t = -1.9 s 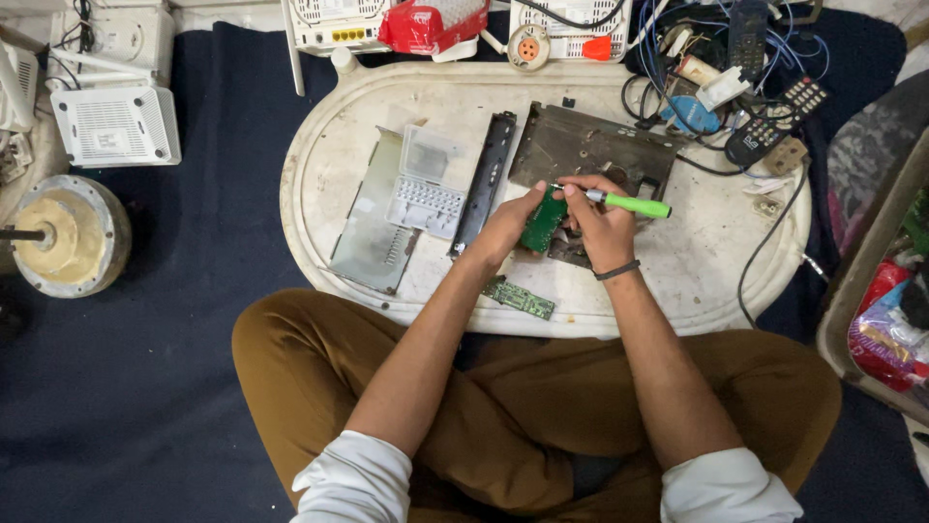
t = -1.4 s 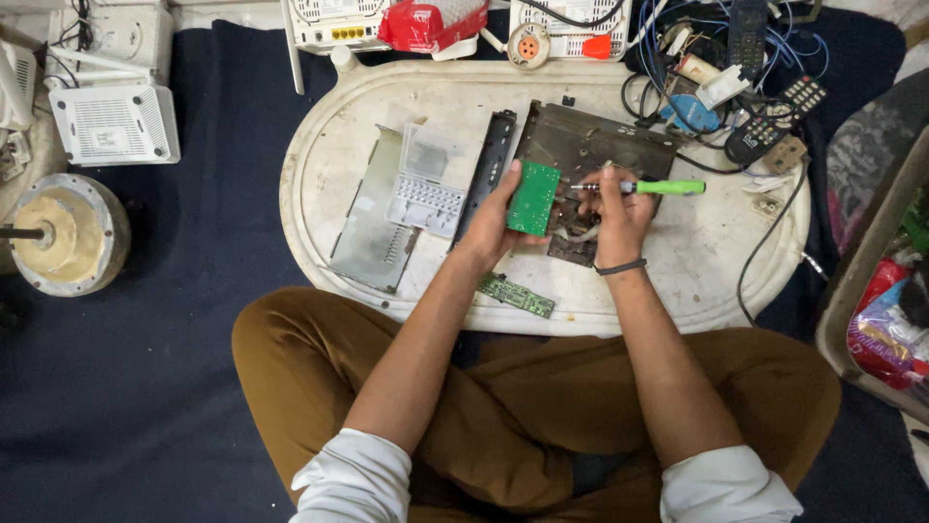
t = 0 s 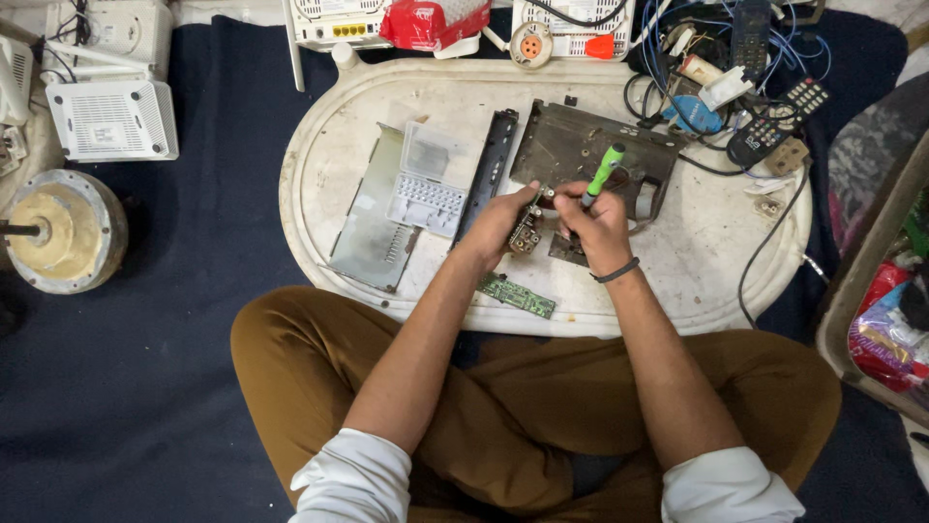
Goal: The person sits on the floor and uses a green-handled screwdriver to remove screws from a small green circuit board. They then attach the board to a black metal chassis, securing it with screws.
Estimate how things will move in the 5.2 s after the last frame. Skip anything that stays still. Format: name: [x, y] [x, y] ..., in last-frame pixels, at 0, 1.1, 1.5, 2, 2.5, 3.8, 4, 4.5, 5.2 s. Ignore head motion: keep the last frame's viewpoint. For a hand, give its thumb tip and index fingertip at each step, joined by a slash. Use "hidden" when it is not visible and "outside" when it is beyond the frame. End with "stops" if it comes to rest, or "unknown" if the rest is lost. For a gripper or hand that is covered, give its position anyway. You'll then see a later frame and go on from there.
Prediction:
green-handled screwdriver: [601, 176] [620, 204] [608, 213] stops
small green circuit board: [527, 224] [525, 213] [529, 209] [530, 205] [529, 205] [534, 208] [536, 204] [545, 207] [548, 199]
left hand: [536, 183]/[549, 206] [521, 171]/[538, 193] [513, 170]/[538, 189] [519, 170]/[546, 196] [522, 176]/[543, 208] [525, 178]/[527, 216] [527, 175]/[533, 201] [557, 218]/[552, 168] [548, 226]/[537, 164]
right hand: [560, 199]/[554, 198] [568, 204]/[559, 210] [550, 216]/[551, 212] [554, 208]/[546, 202] [554, 207]/[547, 195] [552, 209]/[549, 193] [561, 197]/[561, 181] stops

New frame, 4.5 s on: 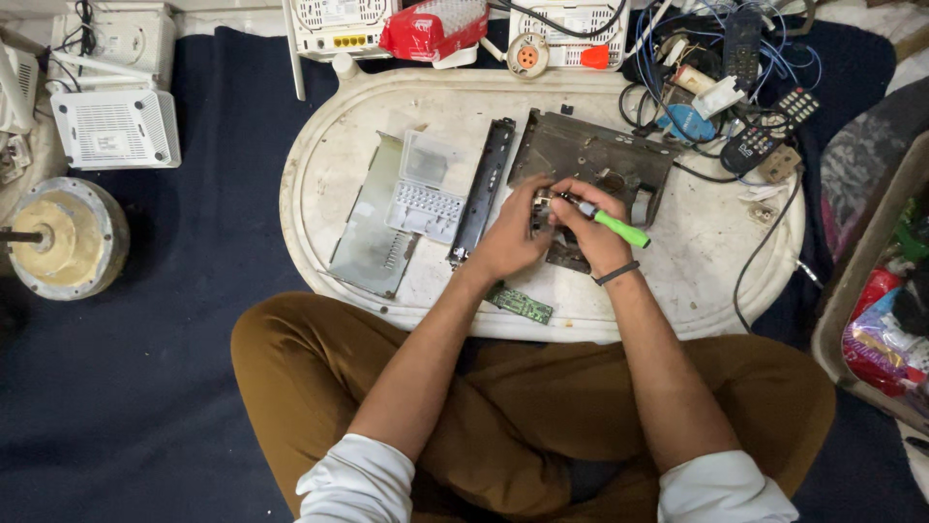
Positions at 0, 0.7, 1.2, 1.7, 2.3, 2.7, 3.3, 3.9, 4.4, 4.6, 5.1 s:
green-handled screwdriver: [607, 221] [602, 222] [583, 213] [557, 215] [557, 210] [556, 210] [619, 195] [621, 204] [611, 194] stops
left hand: [554, 224]/[548, 174] [545, 231]/[533, 170] [530, 217]/[534, 180] [540, 232]/[537, 184] [523, 225]/[545, 179] [527, 223]/[545, 184] [525, 223]/[540, 186] [554, 235]/[549, 203] stops
right hand: [556, 204]/[556, 190] [557, 202]/[558, 189] [574, 189]/[569, 170] [557, 219]/[554, 181] [556, 215]/[555, 183] [556, 213]/[554, 182] [592, 181]/[581, 165] [571, 191]/[565, 193] [566, 194]/[560, 203] stops

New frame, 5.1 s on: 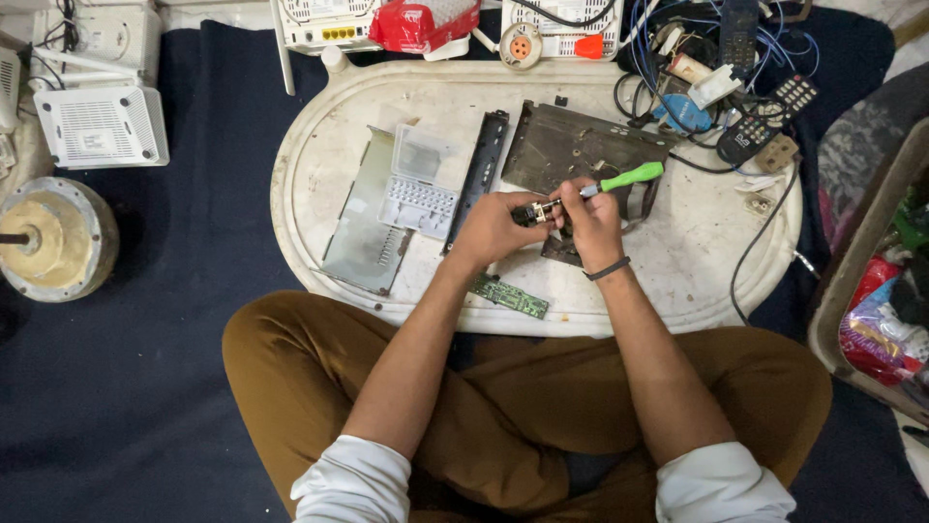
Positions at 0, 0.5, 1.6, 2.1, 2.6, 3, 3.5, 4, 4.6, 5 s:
green-handled screwdriver: [610, 183] [608, 193] [573, 222] [613, 206] [598, 209] [585, 212] [568, 221] [560, 219] [569, 198] [590, 189]
small green circuit board: [533, 212] [529, 210] [520, 197] [526, 199] [529, 198] [527, 210] [519, 200] [518, 200] [512, 212] [510, 216]
long black plastic panel: [478, 179] [478, 179] [478, 179] [478, 179] [478, 179] [478, 179] [479, 175] [487, 164] [485, 159] [478, 168]
left hand: [549, 230]/[548, 202] [545, 221]/[525, 210] [528, 205]/[519, 167] [520, 221]/[512, 161] [514, 211]/[511, 159] [460, 187]/[457, 152] [453, 210]/[471, 184] [485, 229]/[485, 208] [494, 229]/[504, 197] [543, 227]/[539, 220]
right hand: [567, 187]/[557, 202] [560, 191]/[554, 196] [541, 206]/[541, 189] [587, 174]/[584, 161] [554, 200]/[559, 182] [548, 207]/[553, 194] [544, 208]/[550, 191] [531, 216]/[525, 199] [533, 221]/[535, 225] [554, 198]/[555, 211]

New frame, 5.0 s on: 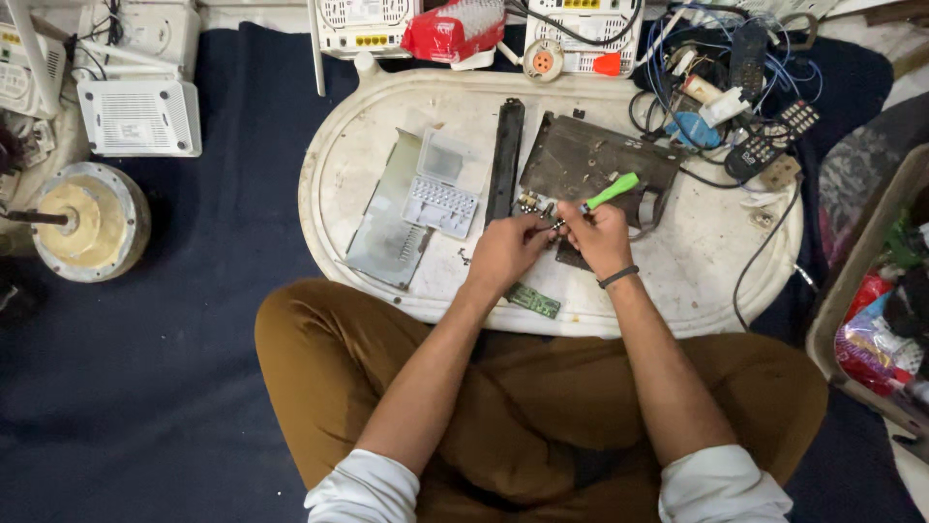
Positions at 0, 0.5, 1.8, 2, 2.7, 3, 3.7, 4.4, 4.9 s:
green-handled screwdriver: [599, 198] [607, 193] [593, 213] [588, 214] stops
left hand: [553, 233]/[549, 227] [547, 220]/[548, 213] [465, 196]/[466, 189] [457, 202]/[462, 191] [455, 204]/[464, 198] [455, 201]/[459, 174] [453, 205]/[462, 180] [461, 204]/[465, 186] [462, 204]/[461, 175]
right hand: [564, 205]/[564, 218] [574, 199]/[566, 215] [548, 215]/[555, 212] stops

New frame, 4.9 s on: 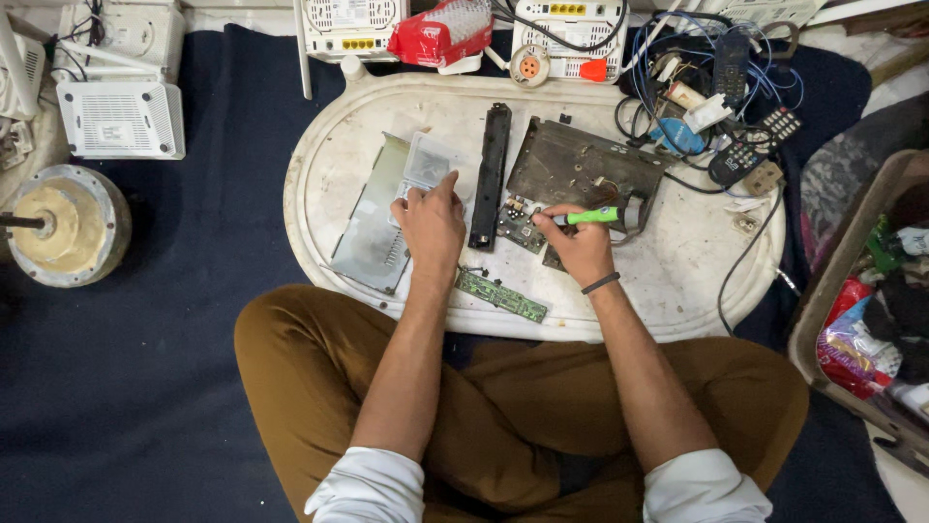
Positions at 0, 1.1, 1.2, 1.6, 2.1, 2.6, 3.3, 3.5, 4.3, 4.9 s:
clear plastic screwdriver bit case: [430, 179] [437, 186] [439, 185] [435, 186] [453, 193] [451, 194] stops
left hand: [455, 204]/[455, 175] [431, 194]/[430, 172] [422, 201]/[424, 173] [425, 217]/[410, 182] [419, 215]/[418, 184] [455, 217]/[456, 216] [457, 210]/[454, 213] [459, 206]/[455, 204] [509, 203]/[517, 206] [523, 214]/[528, 214]
right hand: [536, 220]/[544, 217] [543, 216]/[548, 216] [543, 217]/[548, 215] [543, 218]/[548, 218] [543, 217]/[548, 217] [544, 219]/[549, 217] [540, 218]/[547, 218] [541, 217]/[547, 216] [557, 217]/[552, 208] [555, 217]/[553, 209]

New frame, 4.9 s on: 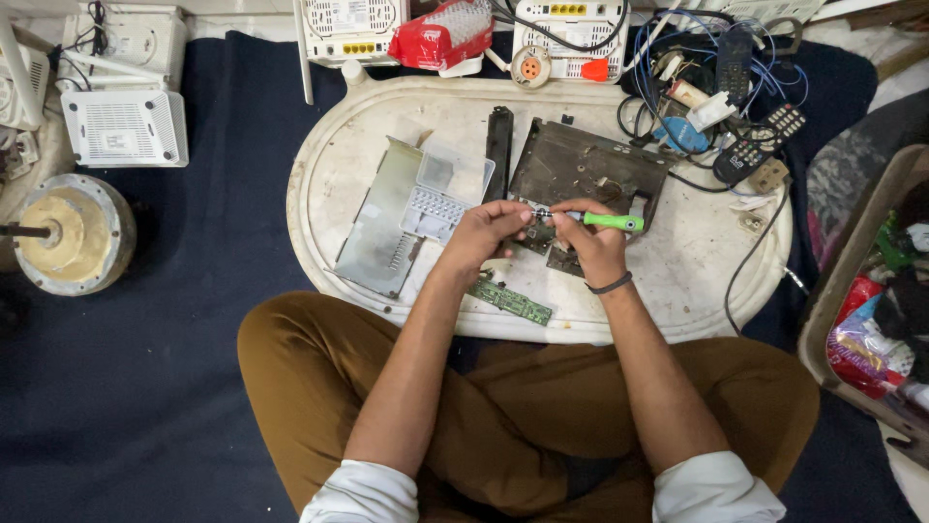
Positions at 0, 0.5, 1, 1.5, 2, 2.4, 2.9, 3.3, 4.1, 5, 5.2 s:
green-handled screwdriver: [595, 219] [588, 220] [593, 222] [607, 224] [610, 232] [577, 247] [580, 242] [580, 242] [579, 235] [566, 244] [571, 239]
long black plastic panel: [496, 171] [495, 175] [519, 170] [556, 155] [469, 151] [466, 147] [460, 145] [462, 145] [459, 156] [457, 155] [466, 156]
left hand: [525, 215]/[530, 215] [512, 256]/[476, 240] [537, 235]/[511, 220] [559, 249]/[519, 180] [505, 205]/[503, 190] [508, 204]/[503, 188] [504, 202]/[498, 189] [504, 201]/[498, 187] [512, 207]/[494, 180] stops
right hand: [557, 218]/[555, 210] [553, 220]/[549, 212] [563, 208]/[557, 202] [562, 218]/[584, 199] [600, 206]/[567, 186] [544, 231]/[548, 227] [549, 223]/[551, 224] [548, 222]/[550, 222] [550, 215]/[553, 220] [535, 236]/[540, 229] [538, 234]/[540, 223]

